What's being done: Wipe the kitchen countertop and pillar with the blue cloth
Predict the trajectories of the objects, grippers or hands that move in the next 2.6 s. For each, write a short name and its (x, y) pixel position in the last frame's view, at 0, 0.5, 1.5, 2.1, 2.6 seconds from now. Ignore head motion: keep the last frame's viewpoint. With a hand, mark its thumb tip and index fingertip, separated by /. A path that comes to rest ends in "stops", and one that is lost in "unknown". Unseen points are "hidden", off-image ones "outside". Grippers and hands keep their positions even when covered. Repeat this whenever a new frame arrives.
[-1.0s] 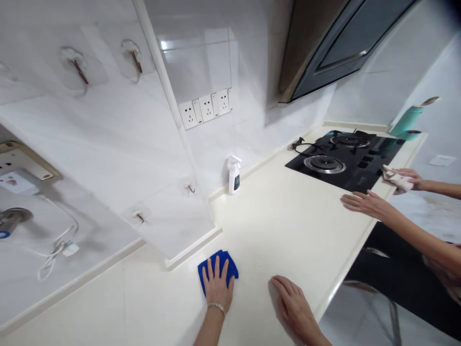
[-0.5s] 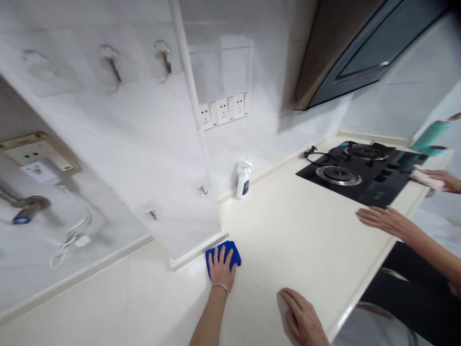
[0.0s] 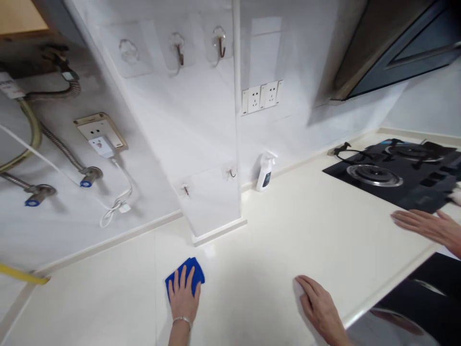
blue cloth: (184, 279) (180, 255) (178, 225) (181, 252) (220, 308)
left hand: (196, 281)/(194, 266) (190, 256)/(188, 244) (187, 224)/(186, 216) (191, 253)/(191, 242) (233, 322)/(235, 298)
right hand: (305, 294)/(297, 279) (304, 293)/(298, 278) (292, 313)/(290, 288) stops

